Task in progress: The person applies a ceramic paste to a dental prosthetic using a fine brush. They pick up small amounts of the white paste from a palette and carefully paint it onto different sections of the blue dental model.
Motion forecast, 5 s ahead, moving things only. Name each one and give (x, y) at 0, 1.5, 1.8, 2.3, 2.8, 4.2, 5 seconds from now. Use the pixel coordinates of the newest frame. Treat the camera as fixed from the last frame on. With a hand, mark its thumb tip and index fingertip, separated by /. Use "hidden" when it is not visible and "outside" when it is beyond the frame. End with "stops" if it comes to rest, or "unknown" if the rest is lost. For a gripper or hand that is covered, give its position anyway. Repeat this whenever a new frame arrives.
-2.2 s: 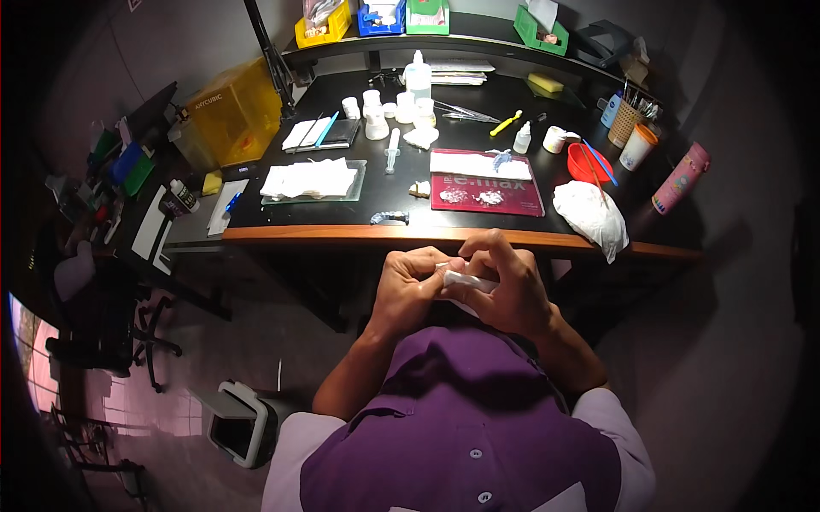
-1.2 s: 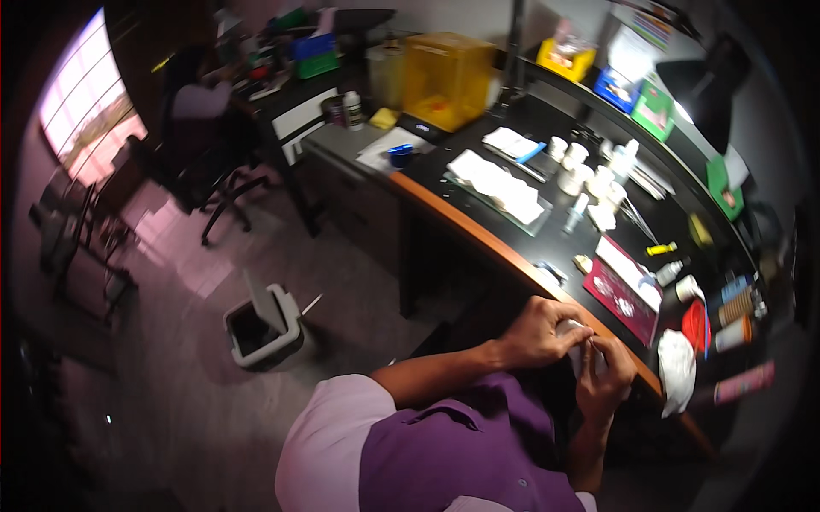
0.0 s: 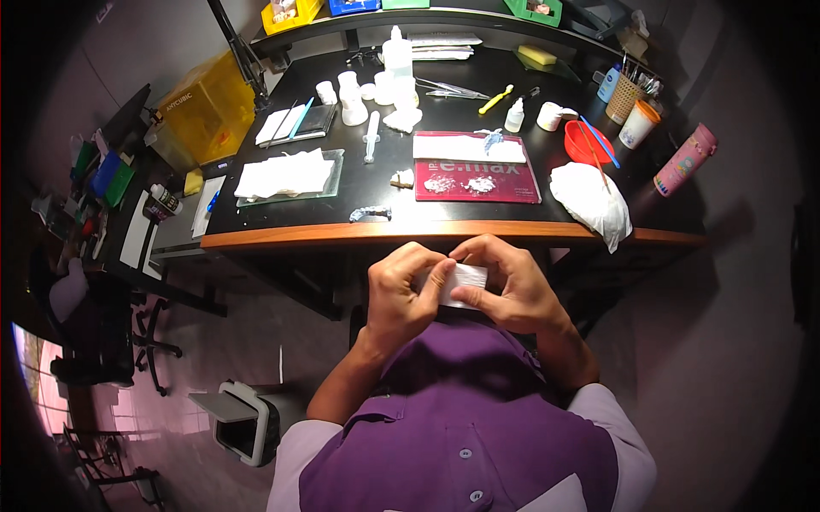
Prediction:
folded white tissue: (464, 283) (504, 309) (490, 309) (490, 304) (486, 304) (454, 251) (464, 242)
blue dental model with crown: (370, 211) (370, 211) (370, 211) (370, 211) (375, 212) (434, 249) (451, 250)
left hand: (451, 263)/(445, 264) (538, 452)/(546, 427) (487, 450)/(491, 433) (350, 221)/(344, 204) (358, 216)/(354, 209) (428, 256)/(424, 247) (438, 261)/(442, 259)
right hand: (452, 294)/(458, 259) (493, 304)/(504, 295) (484, 304)/(494, 300) (480, 297)/(489, 292) (475, 297)/(484, 293) (448, 243)/(449, 237) (458, 249)/(456, 238)

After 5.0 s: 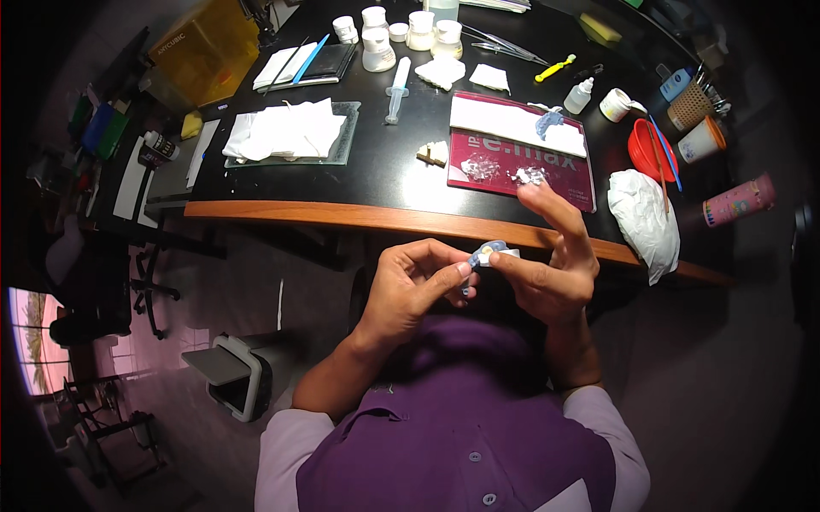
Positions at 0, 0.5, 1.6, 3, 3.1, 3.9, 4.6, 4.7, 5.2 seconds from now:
folded white tissue: (504, 256) (505, 264) (401, 183) (402, 174) stops
blue dental model with crown: (482, 253) (466, 245) (324, 199) (440, 211) (450, 214) (469, 215) (471, 217) (471, 218) (468, 236)
left hand: (465, 266)/(469, 262) (453, 255)/(457, 250) (338, 202)/(334, 201) (425, 224)/(431, 217) (431, 225)/(434, 219) (445, 240)/(445, 229) (457, 243)/(456, 221) (459, 240)/(462, 221) (441, 237)/(459, 232)
right hand: (493, 258)/(494, 250) (508, 267)/(518, 263) (426, 187)/(416, 161) (478, 245)/(487, 214) (476, 243)/(485, 211) (483, 235)/(489, 222) (484, 232)/(487, 221) (483, 233)/(485, 222) (475, 231)/(480, 218)

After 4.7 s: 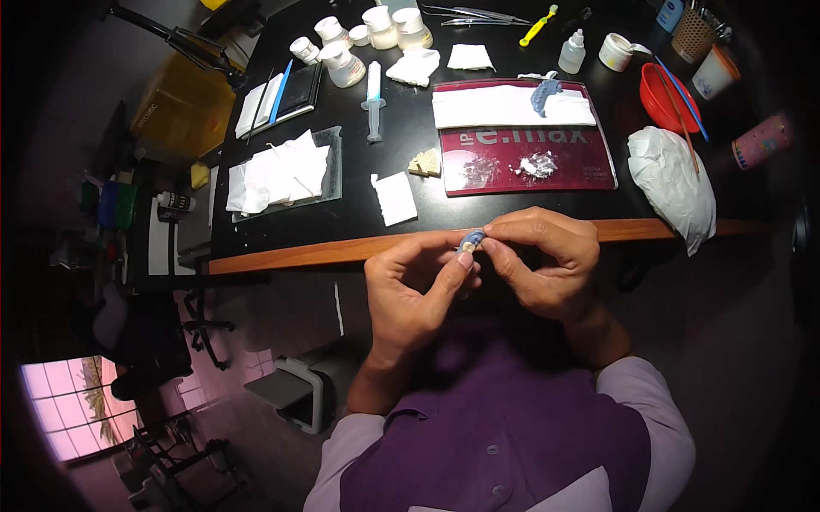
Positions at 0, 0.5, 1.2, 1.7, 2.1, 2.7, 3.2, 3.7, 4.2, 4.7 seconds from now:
blue dental model with crown: (469, 243) (465, 266) (467, 275) (467, 279) (469, 267) (463, 280) (465, 270) (458, 282) (458, 276) (458, 260)
left hand: (468, 256)/(469, 233) (449, 258)/(469, 244) (444, 259)/(470, 256) (446, 263)/(477, 255) (468, 273)/(465, 265) (471, 278)/(459, 270) (469, 275)/(459, 265) (469, 276)/(461, 266) (464, 272)/(456, 263) (459, 262)/(450, 248)
right hand: (493, 245)/(491, 234) (481, 247)/(484, 233) (486, 250)/(481, 237) (486, 259)/(481, 246) (496, 265)/(490, 255) (497, 267)/(488, 258) (492, 268)/(486, 256) (494, 270)/(489, 261) (487, 267)/(482, 255) (484, 257)/(483, 244)

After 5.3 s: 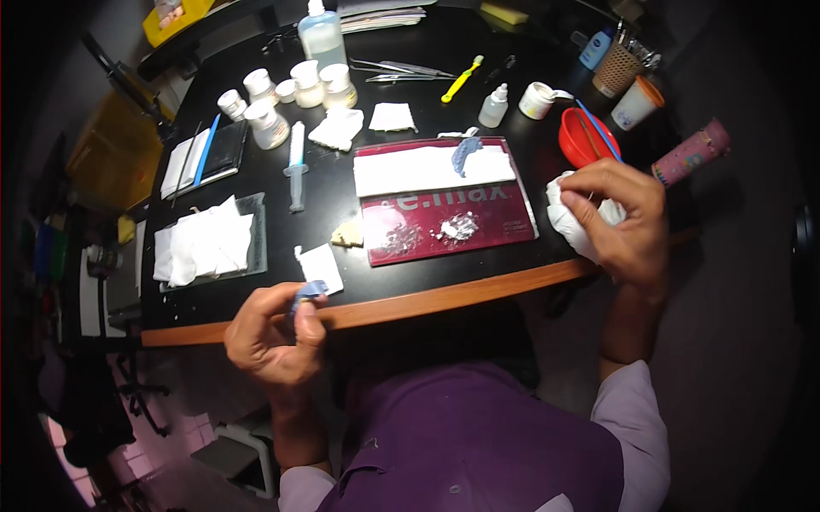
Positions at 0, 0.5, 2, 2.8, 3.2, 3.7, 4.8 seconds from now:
blue dental model with crown: (306, 296) (297, 283) (304, 278) (312, 306) (312, 307) (313, 307) (300, 306)
fine brush with orange-brown handle: (593, 145) (603, 160) (674, 239) (545, 269) (538, 271) (535, 270) (514, 277)
left hand: (304, 303)/(302, 287) (295, 291)/(290, 277) (303, 278)/(309, 274) (312, 308)/(304, 293) (312, 304)/(304, 293) (314, 303)/(306, 292) (307, 302)/(302, 291)
right hand: (573, 193)/(570, 182) (609, 139)/(589, 125) (661, 228)/(663, 228) (519, 261)/(510, 239) (508, 261)/(499, 243) (504, 260)/(495, 242) (473, 263)/(467, 251)

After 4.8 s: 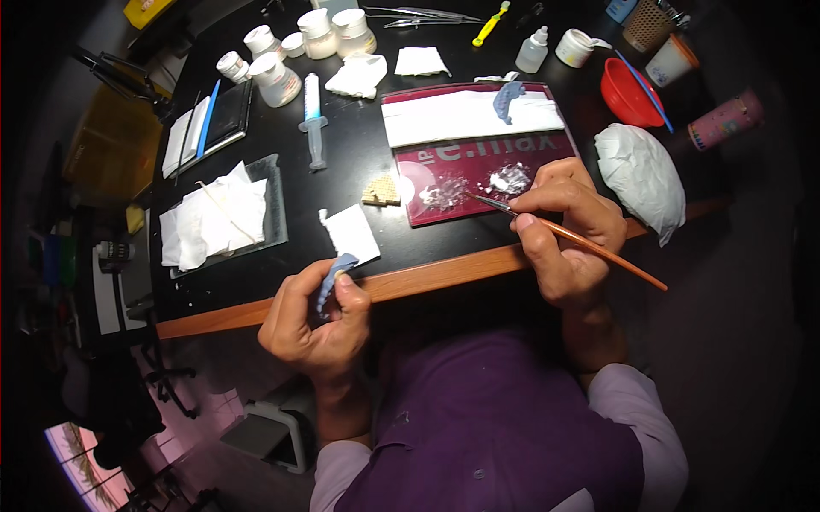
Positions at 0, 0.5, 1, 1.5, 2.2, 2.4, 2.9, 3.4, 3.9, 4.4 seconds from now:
blue dental model with crown: (332, 278) (334, 277) (338, 275) (338, 278) (339, 278) (341, 278) (341, 277) (340, 277) (344, 276) (377, 50)
fine brush with orange-brown handle: (573, 238) (611, 224) (604, 224) (600, 224) (544, 231) (544, 230) (544, 227) (540, 226) (546, 226) (631, 110)
left hand: (340, 272)/(333, 260) (340, 271)/(333, 260) (346, 269)/(337, 261) (347, 268)/(337, 260) (346, 272)/(336, 261) (347, 272)/(338, 262) (349, 273)/(338, 263) (347, 272)/(337, 262) (351, 268)/(341, 257) (372, 66)/(374, 49)
right hand: (532, 221)/(525, 208) (570, 208)/(564, 202) (565, 210)/(560, 202) (566, 211)/(559, 202) (501, 222)/(496, 211) (501, 222)/(497, 210) (498, 220)/(495, 206) (495, 219)/(492, 205) (504, 217)/(497, 200) (529, 76)/(537, 22)

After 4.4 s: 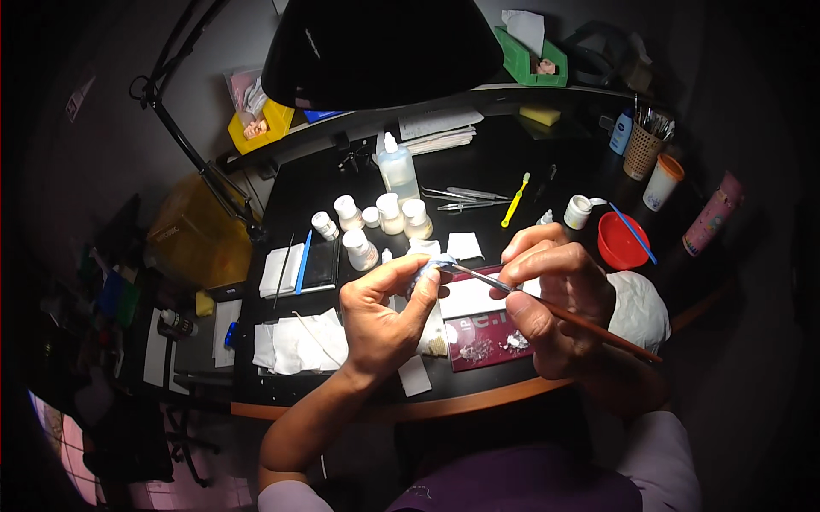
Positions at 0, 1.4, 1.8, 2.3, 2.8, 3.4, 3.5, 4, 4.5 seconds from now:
blue dental model with crown: (436, 265) (427, 288) (431, 293) (434, 295) (442, 285) stops
fine brush with orange-brown handle: (559, 311) (509, 328) (507, 338) (509, 329) (506, 327) (506, 333) stops
left hand: (433, 278)/(434, 262) (432, 291)/(430, 280) (437, 298)/(430, 284) (446, 300)/(436, 296) (442, 292)/(442, 291) stops
right hand: (509, 302)/(511, 277) (472, 309)/(474, 300) (475, 316)/(475, 305) (479, 312)/(479, 302) (474, 309)/(479, 301) (479, 314)/(476, 303) stops

